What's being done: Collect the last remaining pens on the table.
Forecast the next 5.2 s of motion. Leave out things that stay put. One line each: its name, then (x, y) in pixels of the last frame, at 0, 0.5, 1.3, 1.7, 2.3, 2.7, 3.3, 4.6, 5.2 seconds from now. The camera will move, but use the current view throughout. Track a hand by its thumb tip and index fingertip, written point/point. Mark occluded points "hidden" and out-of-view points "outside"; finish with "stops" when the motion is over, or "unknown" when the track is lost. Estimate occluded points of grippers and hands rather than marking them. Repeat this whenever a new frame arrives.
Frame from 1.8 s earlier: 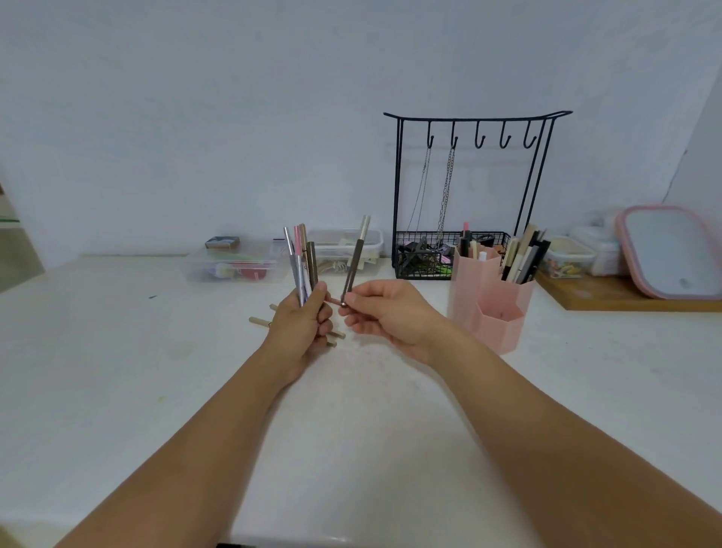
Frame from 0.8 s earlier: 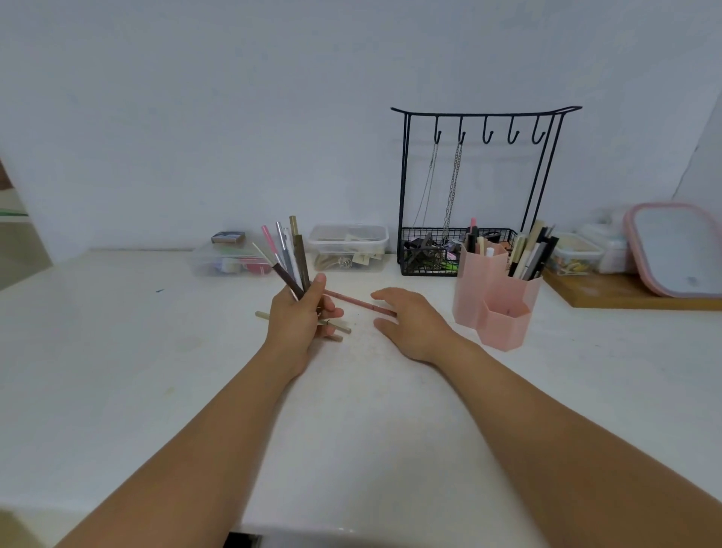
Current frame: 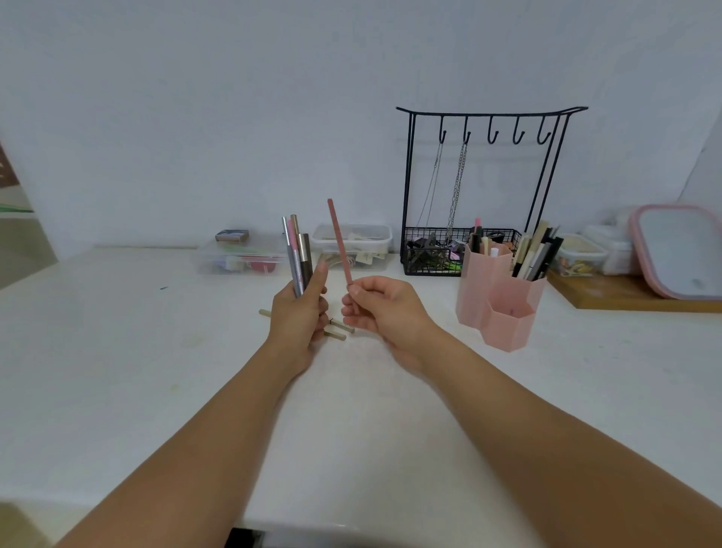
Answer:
bundle of assorted pens: (299, 267) (307, 266) (286, 266) (295, 266) (320, 268) (305, 269) (309, 270) (320, 270) (318, 265)
thin reddish-pink pencil: (341, 247) (295, 275) (282, 257) (299, 257) (330, 252) (308, 260) hidden hidden hidden
slim beige pen: (333, 322) (332, 321) (330, 320) (356, 293) (321, 268) (297, 285) hidden hidden hidden
beige pen with cap: (302, 324) (302, 324) (329, 325) (367, 318) (367, 318) (367, 318) (372, 314) (330, 269) (328, 262)
left hand: (328, 262)/(324, 289) (337, 274)/(329, 299) (311, 265)/(306, 292) (325, 273)/(308, 295) (349, 279)/(335, 299) (333, 277)/(330, 292) (342, 278)/(320, 296) (355, 271)/(349, 294) (349, 285)/(331, 299)
right hand: (351, 291)/(346, 293) (329, 317)/(331, 306) (355, 325)/(350, 328) (381, 311)/(373, 308) (330, 322)/(329, 310) (370, 297)/(372, 298) (388, 323)/(396, 323) (336, 310)/(338, 303) (357, 290)/(361, 282)

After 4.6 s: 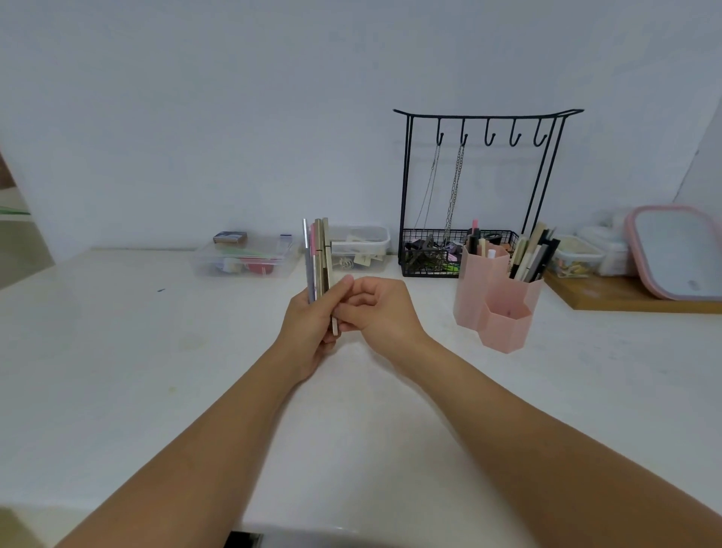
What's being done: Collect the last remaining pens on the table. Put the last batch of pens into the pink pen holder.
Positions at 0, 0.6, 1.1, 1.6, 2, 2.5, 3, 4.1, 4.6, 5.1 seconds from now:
bundle of assorted pens: (318, 272) (316, 265) (328, 267) (330, 266) (323, 264) (469, 272) (498, 301) (416, 298) (415, 288) (427, 297)
pink hexagonal pen holder: (496, 299) (496, 299) (496, 299) (445, 302) (385, 312) stops
left hand: (352, 273)/(347, 296) (347, 287)/(329, 301) (357, 290)/(336, 308) (353, 283)/(336, 304) (345, 282)/(330, 312) (417, 328)/(411, 283) (409, 348)/(351, 250) (368, 318)/(366, 283) (383, 308)/(366, 286) (384, 302)/(365, 281)
right hand: (334, 312)/(336, 305) (355, 291)/(359, 284) (511, 323)/(557, 321) (440, 312)/(457, 283) (426, 287)/(453, 251) (443, 232)/(436, 266) (463, 268)/(467, 292) (380, 280)/(423, 260) (359, 288)/(427, 252) (409, 271)/(452, 242)

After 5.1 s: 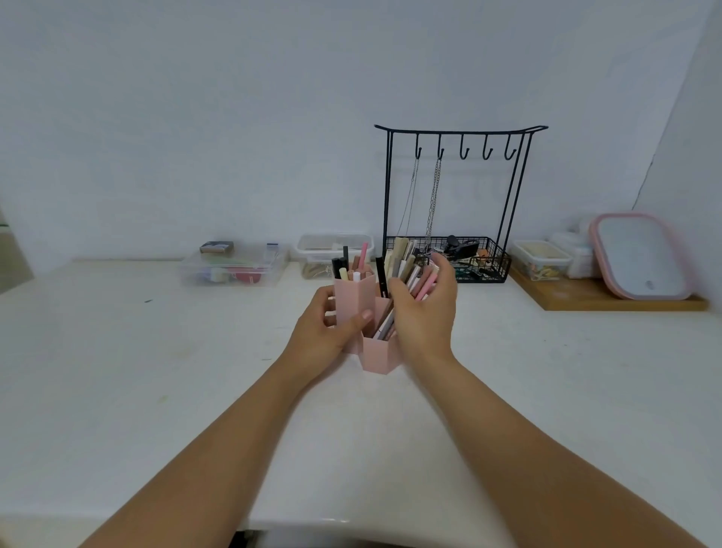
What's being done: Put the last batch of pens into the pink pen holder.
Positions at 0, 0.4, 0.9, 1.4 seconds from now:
bundle of assorted pens: (406, 303) (450, 268) stops
pink hexagonal pen holder: (369, 322) (368, 320) (414, 294) (421, 272)
left hand: (368, 308)/(350, 288) (365, 309)/(349, 294) (352, 318)/(346, 294) (357, 322)/(351, 298)
right hand: (392, 278)/(430, 250) (355, 346)/(382, 285) (400, 309)/(431, 280) (416, 283)/(435, 275)

